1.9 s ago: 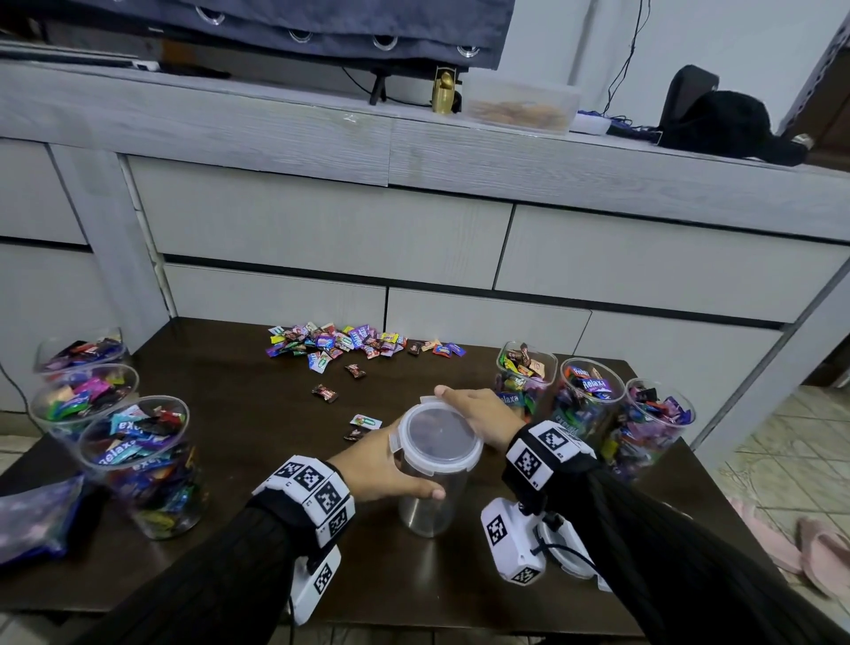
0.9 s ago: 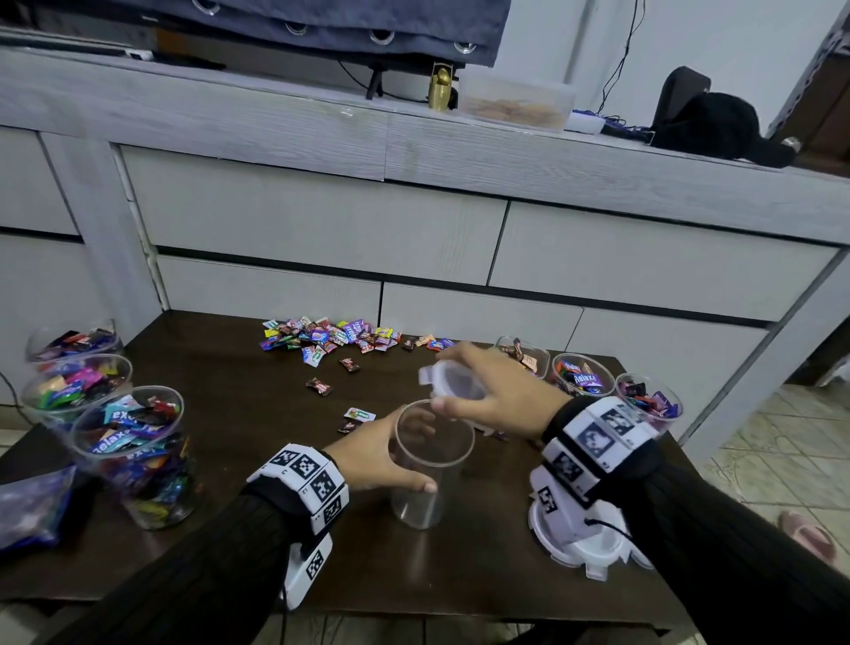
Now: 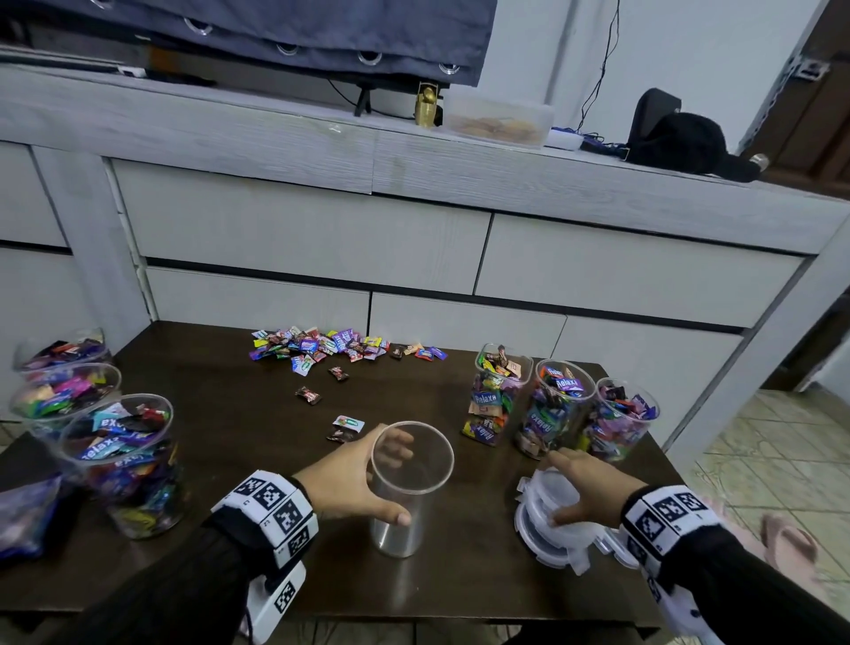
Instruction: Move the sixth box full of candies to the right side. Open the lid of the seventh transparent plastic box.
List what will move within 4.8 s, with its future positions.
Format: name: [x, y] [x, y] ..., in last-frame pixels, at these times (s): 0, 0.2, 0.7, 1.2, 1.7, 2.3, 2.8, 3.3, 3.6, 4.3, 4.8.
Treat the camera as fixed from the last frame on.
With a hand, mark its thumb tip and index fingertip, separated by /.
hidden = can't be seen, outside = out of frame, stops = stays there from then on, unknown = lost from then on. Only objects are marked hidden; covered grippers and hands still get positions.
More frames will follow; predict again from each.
round translucent plastic lid: [558, 503] [558, 507] [562, 479] stops
bunch of colorful wrapped candies: [325, 346] [325, 346] [325, 346] [325, 346] [342, 343] [353, 368] [356, 401] [361, 395] [364, 392] [359, 347] [360, 379]
handful of mixed wrapped candies: hidden hidden hidden hidden hidden hidden hidden hidden [387, 392] [423, 342] [416, 418]
left hand: [409, 523]/[413, 439] [391, 482]/[398, 427] [363, 437]/[348, 396] [333, 396]/[285, 350] [323, 342]/[288, 324] [361, 386]/[339, 356] [353, 435]/[354, 370] [357, 409]/[348, 383] [360, 401]/[337, 393] [362, 351]/[351, 366] [363, 380]/[352, 391]
right hand: [539, 516]/[535, 460] [530, 495]/[526, 447] [414, 434]/[426, 396] [400, 369]/[438, 351] [369, 352]/[390, 338] [359, 391]/[361, 361] [355, 424]/[361, 376] [369, 409]/[371, 387] [381, 404]/[381, 387] [410, 356]/[412, 339] [395, 426]/[393, 402]

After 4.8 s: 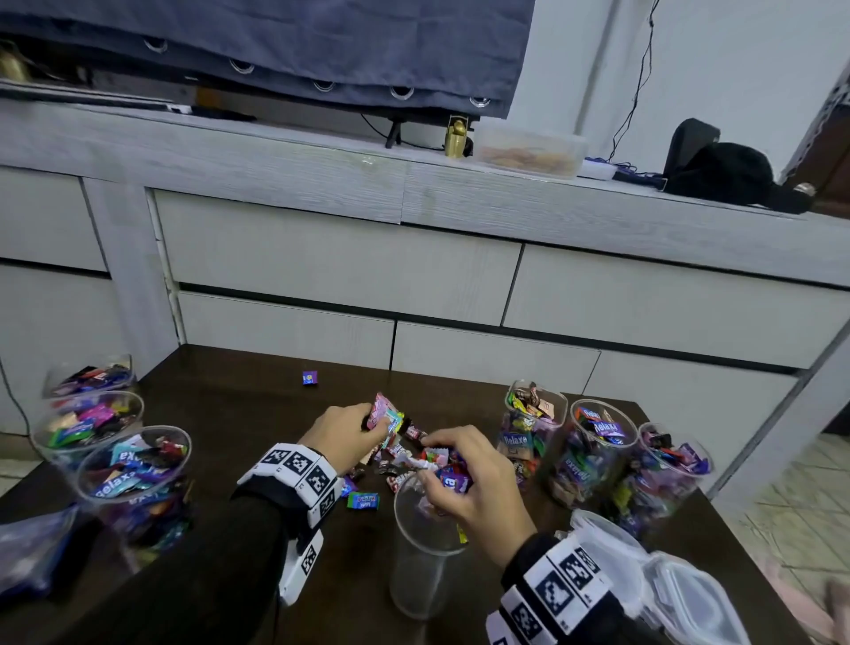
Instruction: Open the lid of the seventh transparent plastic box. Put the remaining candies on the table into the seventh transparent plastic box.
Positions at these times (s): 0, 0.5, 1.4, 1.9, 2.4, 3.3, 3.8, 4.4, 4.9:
tall clear plastic container: [428, 548] [428, 548] [428, 548] [430, 525] [427, 520] [425, 516] [425, 515] [425, 516] [424, 507]
bunch of colorful wrapped candies: [384, 416] [388, 417] [396, 410] [416, 387] [454, 462] [449, 454] [444, 445] [419, 531] [419, 531]
handful of mixed wrapped candies: [445, 469] [433, 492] [418, 553] [418, 553] [418, 553] [418, 553] [418, 553] hidden hidden
left hand: [386, 416]/[374, 427] [392, 421]/[380, 436] [401, 410]/[390, 422] [420, 388]/[415, 401] [461, 464]/[470, 444] [463, 476]/[453, 444] [469, 448]/[456, 438] [472, 414]/[473, 436] [378, 462]/[344, 418]
right hand: [421, 474]/[419, 447] [414, 492]/[425, 490] [405, 466]/[407, 481] [422, 551]/[441, 432] [421, 529]/[446, 438] [420, 520]/[449, 428] [417, 523]/[447, 432] [417, 522]/[445, 431] [451, 496]/[481, 452]

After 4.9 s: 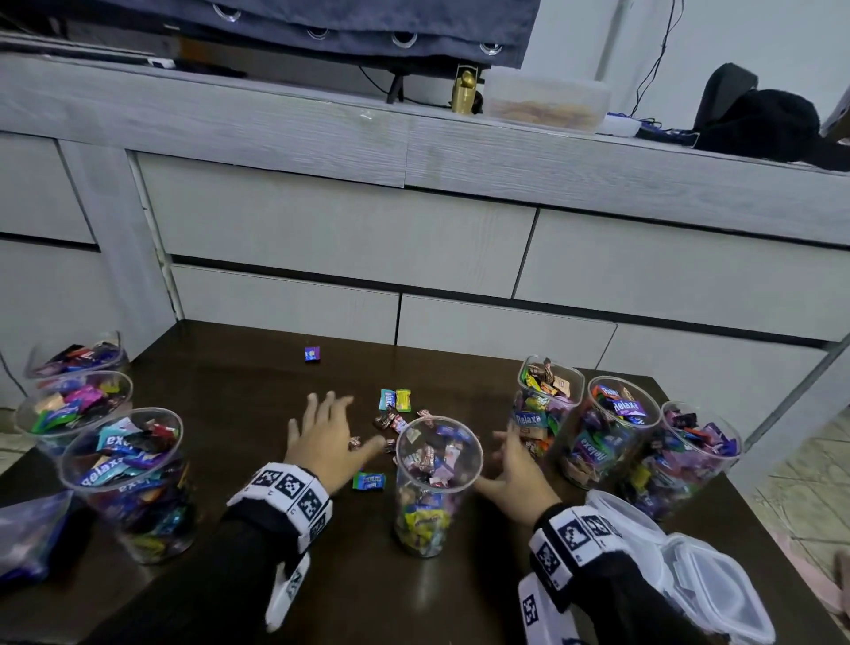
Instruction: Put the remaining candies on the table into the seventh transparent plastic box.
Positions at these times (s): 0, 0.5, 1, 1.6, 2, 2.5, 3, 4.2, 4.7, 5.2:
tall clear plastic container: [433, 485] [433, 485] [433, 485] [433, 485] [433, 485] [433, 485] [433, 485] [423, 496] stops
handful of candies with green and blue wrappers: [379, 446] [379, 446] [375, 394] [386, 410] [362, 362] [408, 330] [450, 393] hidden hidden hidden
handful of candies with brown wrappers: [393, 426] [393, 426] [398, 426] [414, 420] [453, 381] [464, 348] [490, 353] [433, 380] [428, 419] [440, 442]
left hand: [383, 441]/[347, 396] [379, 467]/[352, 400] [396, 462]/[398, 396] [393, 438]/[385, 423] [374, 368]/[370, 385] [422, 330]/[422, 358] [464, 387]/[455, 397] [459, 504]/[438, 393] [458, 498]/[442, 405] [457, 499]/[442, 395]
right hand: [460, 477]/[491, 430] [402, 462]/[430, 400] [388, 452]/[395, 402] [421, 440]/[423, 422] [451, 390]/[449, 380] [457, 356]/[458, 351] [485, 359]/[486, 354] [425, 392]/[424, 383] [424, 426]/[413, 419] [418, 445]/[414, 414]

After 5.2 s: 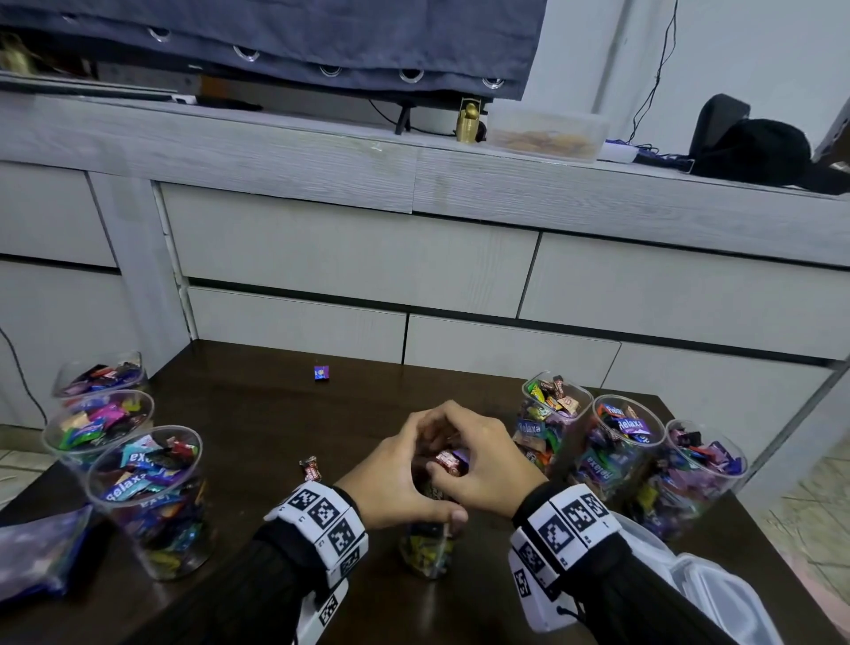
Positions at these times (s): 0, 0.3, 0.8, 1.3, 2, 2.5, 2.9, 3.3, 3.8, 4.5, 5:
handful of candies with brown wrappers: [449, 460] [452, 489] [452, 489] [452, 489] [452, 489] [452, 489] [452, 489] [452, 489] hidden hidden hidden
small purple wrapped candy: [321, 372] [321, 372] [321, 372] [321, 372] [320, 372] [335, 390] [350, 408] [370, 432] [398, 453] [442, 487] [442, 487]
small brown wrapped candy: [309, 468] [309, 468] [309, 468] [309, 468] [309, 468] [346, 424] [354, 466] [390, 411] [454, 460] hidden hidden
few lilac wrapped candies: hidden hidden hidden [446, 442] [437, 439] [454, 462] [470, 483] [487, 507] [487, 507] [505, 459] [448, 447]
left hand: [467, 516]/[450, 414] [463, 517]/[447, 405] [336, 459]/[322, 435] [326, 428]/[322, 408] [343, 401]/[327, 379] [321, 445]/[335, 431] [331, 468]/[337, 462] [371, 421]/[377, 414] [444, 456]/[459, 455] [438, 539]/[449, 433] [444, 534]/[444, 447]
right hand: [428, 463]/[424, 432] [452, 413]/[449, 412] [459, 499]/[472, 440] [451, 456]/[448, 436] [445, 428]/[432, 421] [439, 479]/[440, 470] [468, 502]/[458, 486] [488, 507]/[479, 509] [478, 508]/[470, 500] [506, 460]/[495, 459] [450, 458]/[433, 458]

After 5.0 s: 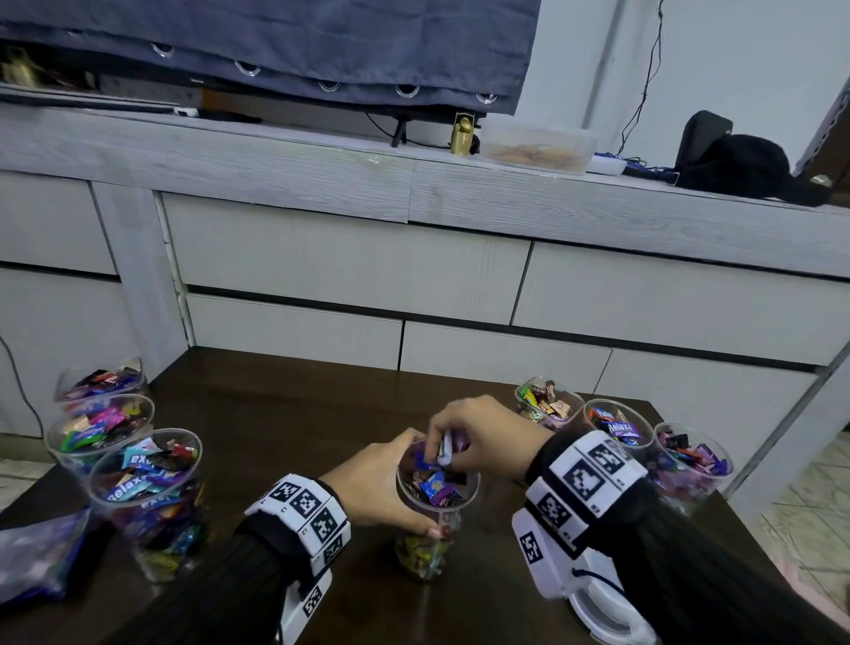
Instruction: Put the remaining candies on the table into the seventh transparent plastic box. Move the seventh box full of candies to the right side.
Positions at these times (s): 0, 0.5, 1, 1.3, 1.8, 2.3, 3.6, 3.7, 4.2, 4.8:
few lilac wrapped candies: [442, 448] [429, 481] [426, 479] [424, 478] hidden hidden hidden hidden hidden hidden
blue-edged zip bag of candies: [40, 559] [40, 559] [40, 559] [40, 559] [40, 559] [31, 556] [234, 580] [294, 569] [396, 591] [397, 595]
left hand: [439, 533]/[439, 450] [433, 525]/[435, 446] [427, 520]/[435, 440] [426, 523]/[425, 409] [176, 365]/[198, 361] [50, 552]/outside [215, 597]/[244, 527] [274, 581]/[307, 522] [373, 595]/[412, 547] [402, 546]/[405, 535]
right hand: [444, 459]/[427, 459] [444, 472]/[425, 455] [436, 476]/[414, 483] [437, 461]/[417, 467] [305, 473]/[301, 452] [252, 599]/[266, 528] [350, 617]/[330, 573] [373, 614]/[353, 566] [440, 528]/[431, 552] [427, 536]/[426, 545]

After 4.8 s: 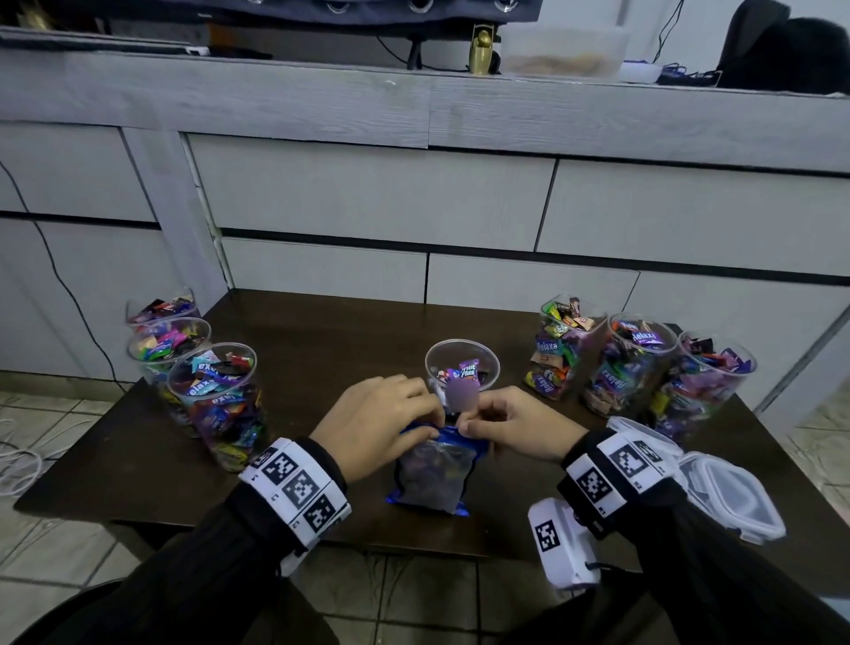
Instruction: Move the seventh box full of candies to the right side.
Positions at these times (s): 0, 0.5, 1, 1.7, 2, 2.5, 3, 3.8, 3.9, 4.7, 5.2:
blue-edged zip bag of candies: [436, 472] [441, 479] [450, 486] [453, 476] [455, 475] [449, 467] [407, 411] [451, 312] [454, 306] [478, 301] [476, 298]
left hand: [438, 431]/[440, 423] [443, 451]/[444, 441] [464, 464]/[457, 460] [442, 479]/[441, 419] [473, 524]/[446, 395] [451, 488]/[442, 440] [406, 417]/[413, 383] [434, 305]/[435, 325] [440, 304]/[441, 317] [449, 319]/[444, 273] [451, 327]/[444, 266]
right hand: [460, 424]/[459, 431] [458, 438]/[451, 438] [466, 426]/[464, 422] [464, 430]/[464, 429] [455, 435]/[455, 427] [453, 428]/[455, 427] [397, 359]/[425, 357] [468, 319]/[478, 307] [473, 323]/[483, 301] [473, 349]/[483, 309] [474, 345]/[481, 299]

